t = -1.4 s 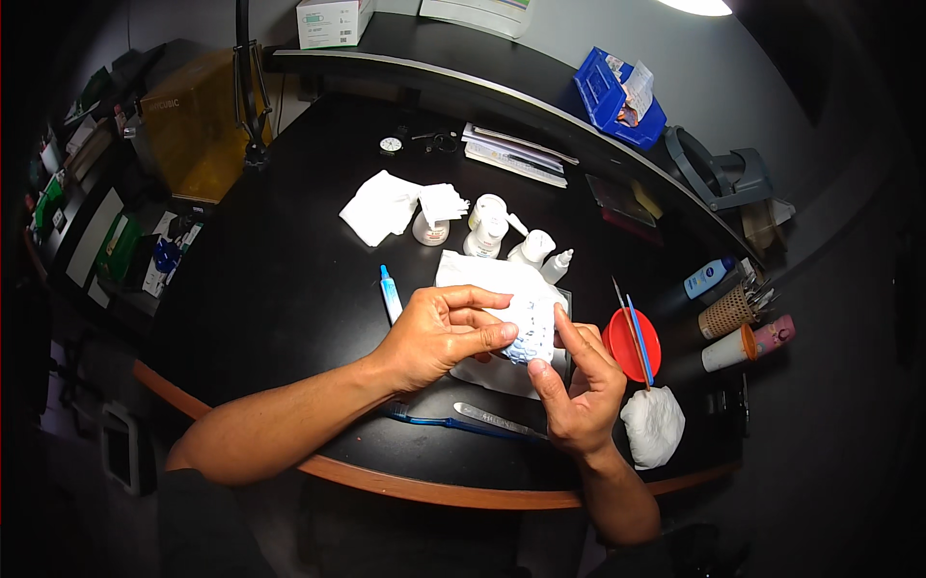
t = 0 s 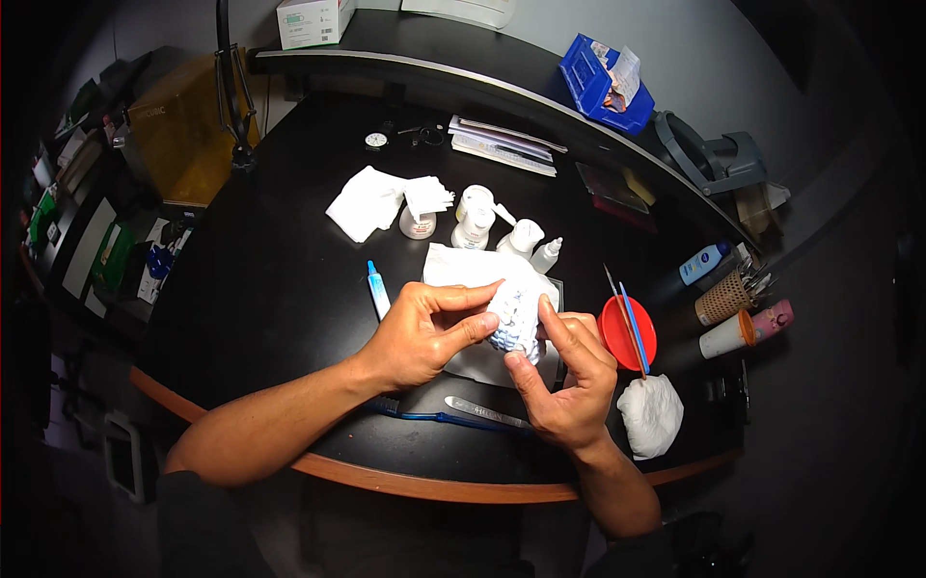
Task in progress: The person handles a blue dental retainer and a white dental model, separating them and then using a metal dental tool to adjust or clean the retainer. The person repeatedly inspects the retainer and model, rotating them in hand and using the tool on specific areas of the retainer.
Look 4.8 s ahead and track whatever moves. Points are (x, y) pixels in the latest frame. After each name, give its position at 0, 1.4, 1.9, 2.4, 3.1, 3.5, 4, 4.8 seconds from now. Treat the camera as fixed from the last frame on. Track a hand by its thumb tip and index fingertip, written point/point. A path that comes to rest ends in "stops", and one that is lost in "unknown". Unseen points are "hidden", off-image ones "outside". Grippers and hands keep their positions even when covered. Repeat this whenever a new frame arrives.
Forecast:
small blue partial dental model with white crowns: (505, 314) (506, 317) (503, 336) (508, 330) (512, 321) (509, 321) (508, 321) (464, 234)
blue horseshoe-shaped full-arch dental model: (528, 321) (528, 374) (534, 376) (575, 324) (544, 324) (535, 337) (527, 373) (514, 428)
left hand: (498, 321)/(510, 283) (492, 317)/(517, 299) (497, 337)/(516, 325) (501, 335)/(520, 304) (506, 344)/(508, 299) (505, 346)/(495, 299) (505, 349)/(494, 298) (464, 255)/(456, 221)
right hand: (513, 358)/(537, 299) (524, 380)/(522, 326) (531, 381)/(523, 349) (549, 336)/(565, 295) (558, 348)/(547, 299) (537, 341)/(524, 329) (536, 347)/(524, 323) (484, 458)/(501, 428)

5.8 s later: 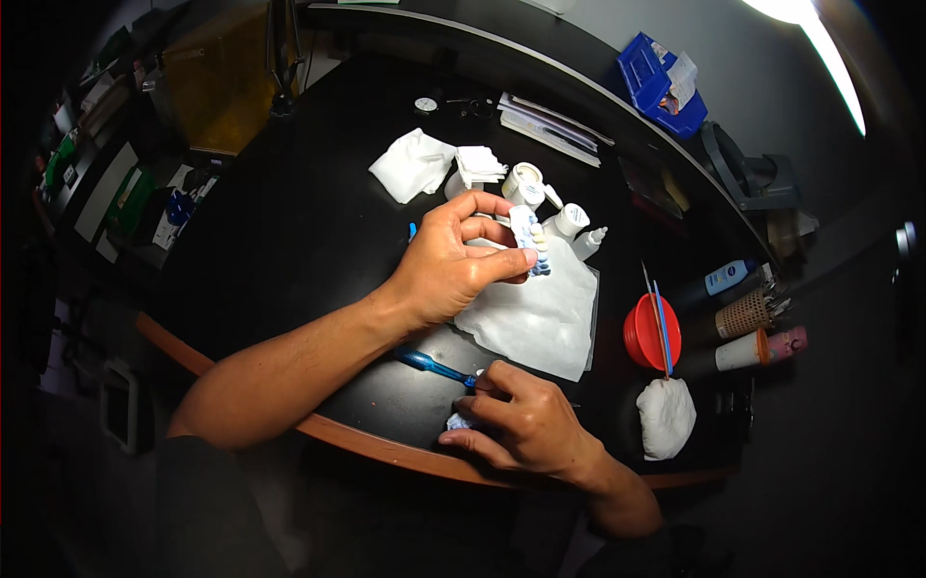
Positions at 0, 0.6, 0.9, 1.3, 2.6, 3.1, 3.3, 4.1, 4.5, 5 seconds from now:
small blue partial dental model with white crowns: (531, 238) (543, 271) (561, 308) (561, 311) (548, 303) (559, 296) (546, 290) (551, 275) (535, 272) (539, 297)
blue horseshoe-shaped full-arch dental model: (460, 422) (485, 420) stops
left hand: (530, 259)/(519, 217) (543, 295)/(532, 245) (553, 339)/(553, 284) (555, 343)/(554, 290) (539, 299)/(559, 287) (547, 293)/(565, 276) (536, 285)/(555, 268) (540, 269)/(560, 253) (521, 265)/(541, 248) (530, 289)/(549, 261)
right hand: (448, 442)/(466, 409) (544, 363)/(550, 358) (577, 328)/(576, 313) (572, 333)/(574, 316) (572, 329)/(570, 307) unknown

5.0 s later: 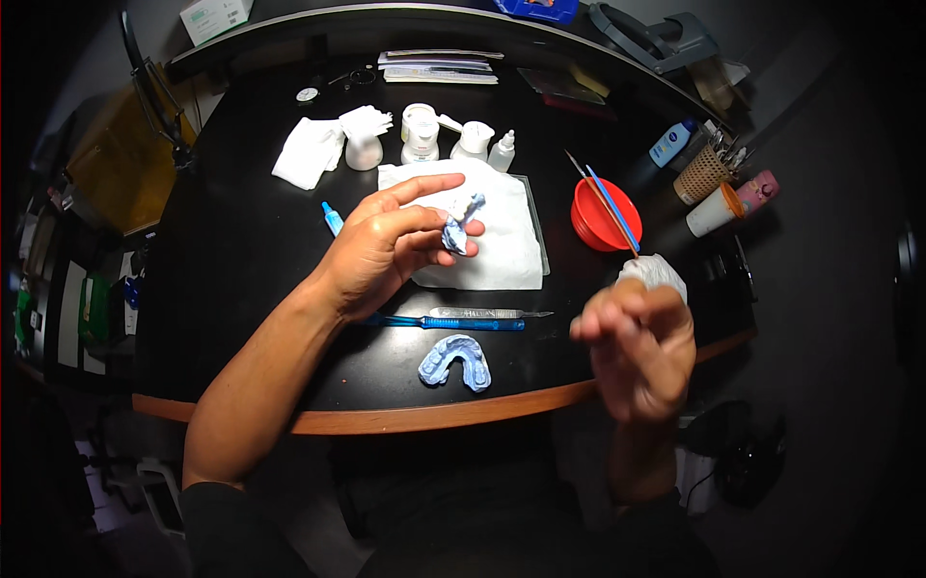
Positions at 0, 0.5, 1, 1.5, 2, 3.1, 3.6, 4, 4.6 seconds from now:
small blue partial dental model with white crowns: (460, 218) (510, 298) (569, 303) stops
left hand: (445, 213)/(464, 182) (498, 294)/(519, 252) (470, 236)/(459, 262) (410, 566)/(430, 535) (464, 500)/(454, 494) outside outside (435, 411)/(448, 432) (482, 453)/(496, 454)
right hand: (625, 326)/(627, 304) (529, 304)/(521, 268) (573, 314)/(586, 293) (551, 447)/(552, 446) (555, 513)/(535, 499) outside (661, 576)/(651, 532) (485, 444)/(500, 410) (507, 463)/(522, 447)

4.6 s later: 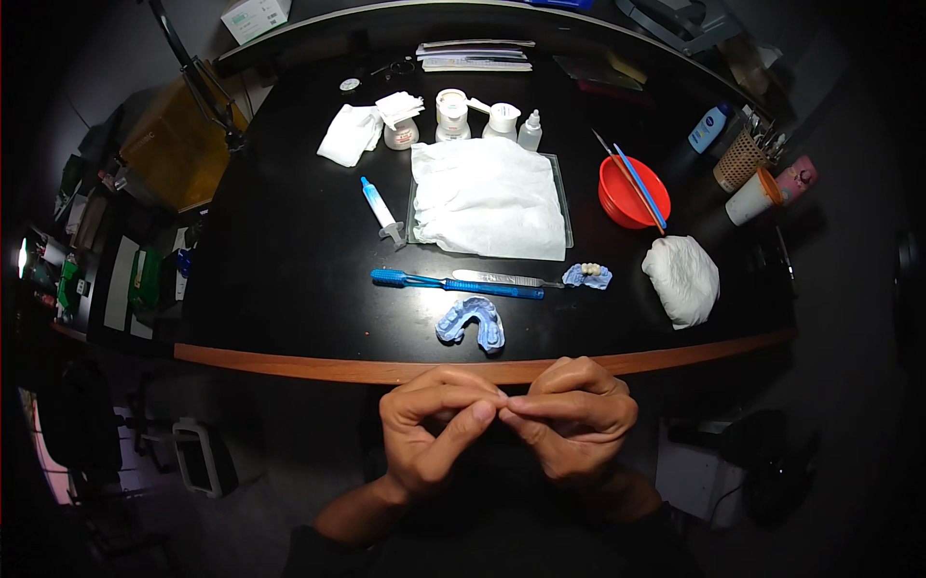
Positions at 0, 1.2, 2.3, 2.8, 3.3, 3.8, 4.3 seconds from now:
left hand: (479, 404)/(494, 408) outside (507, 403)/(505, 368) (411, 459)/(421, 433) (435, 415)/(437, 416) outside (499, 568)/(506, 552)
right hand: (502, 418)/(513, 398) (657, 528)/(744, 371) (507, 392)/(493, 382) (658, 551)/(578, 557) (640, 574)/outside (589, 439)/(601, 430) (593, 386)/(600, 376)

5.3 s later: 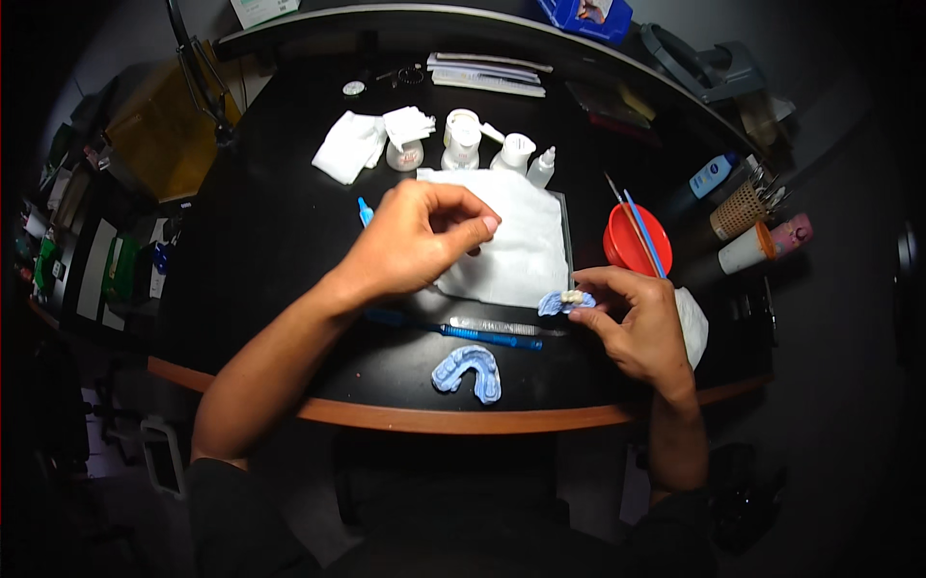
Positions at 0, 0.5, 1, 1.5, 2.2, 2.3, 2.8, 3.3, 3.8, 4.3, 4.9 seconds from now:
small blue partial dental model with white crowns: (566, 302) (495, 262) (480, 223) (475, 223) (487, 241) (488, 243) (492, 255) (498, 258) stops
blue horseshoe-shaped full-arch dental model: (467, 368) (467, 368) (466, 372) (528, 351) (550, 270) (546, 264) (522, 261) (523, 264) stops
left hand: (490, 228)/(491, 226) (488, 252)/(514, 254) (476, 233)/(479, 185) (477, 236)/(468, 195) (480, 248)/(491, 213) (483, 254)/(493, 214) (493, 273)/(502, 225) (497, 283)/(503, 227) (499, 290)/(507, 226) stops
right hand: (576, 312)/(581, 278) (523, 264)/(523, 219) (474, 377)/(476, 351) (537, 328)/(535, 317) (583, 261)/(563, 246) (578, 259)/(566, 243) (516, 300)/(531, 246) (512, 307)/(532, 250) (515, 314)/(535, 252) (526, 308)/(534, 248) (523, 311)/(533, 251)

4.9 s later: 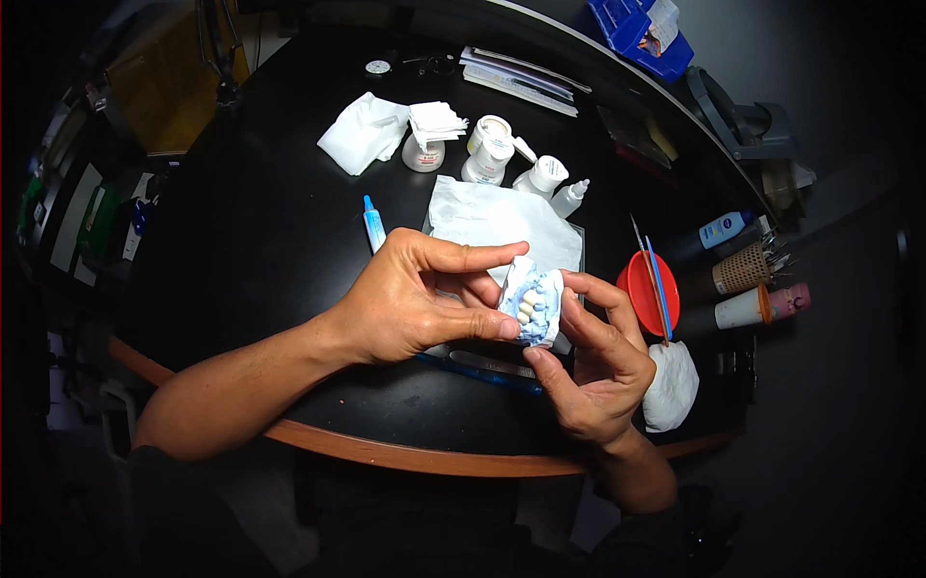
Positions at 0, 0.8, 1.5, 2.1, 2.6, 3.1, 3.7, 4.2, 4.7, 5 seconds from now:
small blue partial dental model with white crowns: (519, 298) (515, 299) (515, 302) (513, 297) (512, 297) (511, 299) (501, 297) (501, 292) (498, 277) (486, 258)
blue horseshoe-shaped full-arch dental model: (546, 309) (539, 316) (542, 312) (540, 308) (539, 308) (538, 308) (554, 325) (550, 352) (517, 401) (471, 418)
left hand: (503, 336)/(523, 254) (504, 332)/(524, 260) (500, 342)/(525, 258) (499, 336)/(521, 257) (498, 331)/(516, 255) (500, 329)/(519, 253) (489, 305)/(521, 258) (493, 297)/(518, 246) (503, 297)/(497, 239) (500, 277)/(471, 223)
right hand: (529, 355)/(555, 295) (522, 359)/(553, 299) (522, 354)/(554, 309) (521, 352)/(551, 298) (520, 353)/(548, 294) (521, 349)/(551, 296) (558, 359)/(572, 294) (578, 343)/(542, 321) (520, 410)/(503, 391) (482, 426)/(471, 398)

